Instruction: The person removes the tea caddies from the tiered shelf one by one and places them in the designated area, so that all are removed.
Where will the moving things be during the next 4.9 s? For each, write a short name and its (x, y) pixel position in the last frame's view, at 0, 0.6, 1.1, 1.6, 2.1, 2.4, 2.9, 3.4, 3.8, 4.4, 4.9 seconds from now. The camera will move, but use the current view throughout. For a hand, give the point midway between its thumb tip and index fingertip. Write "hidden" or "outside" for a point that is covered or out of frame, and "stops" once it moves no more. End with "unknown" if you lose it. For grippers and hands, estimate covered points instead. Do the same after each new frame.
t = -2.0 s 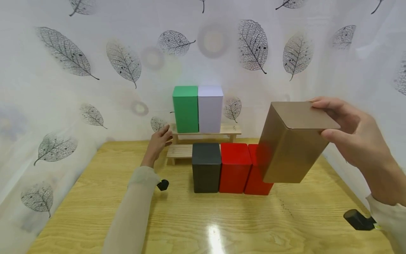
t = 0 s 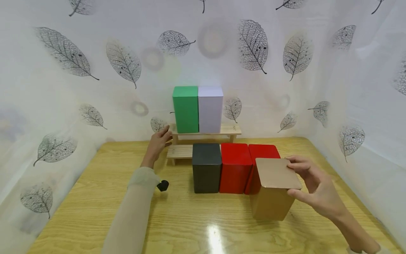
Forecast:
gold tea caddy: (274, 188) (273, 195) (268, 195) stops
right hand: (288, 180) (284, 189) (283, 192) (285, 191) (291, 166) (285, 144) (270, 121) (263, 110) (255, 101) (242, 96) (233, 92)

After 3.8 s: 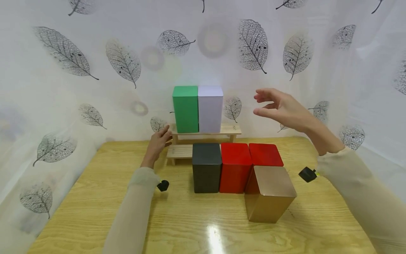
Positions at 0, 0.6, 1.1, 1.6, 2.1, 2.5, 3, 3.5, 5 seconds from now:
white tea caddy: (210, 109) (210, 109) (210, 109) (210, 109) (210, 109) (210, 108) (211, 110) (217, 112) (246, 124)
right hand: (255, 101) (242, 95) (233, 92) (221, 90) (219, 92) (215, 92) (216, 94) (223, 93) (259, 103)

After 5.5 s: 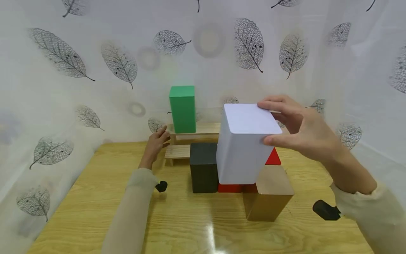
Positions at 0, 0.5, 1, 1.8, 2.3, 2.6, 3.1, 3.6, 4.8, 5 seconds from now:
white tea caddy: (245, 143) (246, 162) (242, 176) (237, 186) (236, 191) stops
right hand: (260, 124) (259, 145) (253, 164) (243, 178) (241, 184) (240, 187) (239, 187) (238, 180) (242, 146) (240, 133)

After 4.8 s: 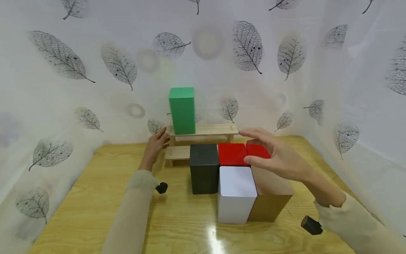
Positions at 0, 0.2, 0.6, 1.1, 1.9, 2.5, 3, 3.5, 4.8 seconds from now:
green tea caddy: (183, 111) (183, 111) (183, 111) (183, 111) (183, 111) (183, 111) (183, 111) (185, 112) (195, 131)
right hand: (242, 147) (239, 134) (231, 112) (220, 96) (200, 91) (191, 93) (188, 95) (188, 98) (207, 111)

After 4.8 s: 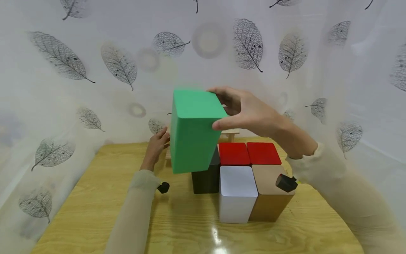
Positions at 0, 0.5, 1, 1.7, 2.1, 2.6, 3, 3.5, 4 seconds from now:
green tea caddy: (195, 131) (200, 155) (201, 177) (199, 189) (199, 192) (201, 196) (202, 196) (203, 194) (203, 190)
right hand: (208, 110) (210, 139) (211, 160) (206, 181) (206, 182) (208, 187) (210, 189) (212, 187) (214, 184)

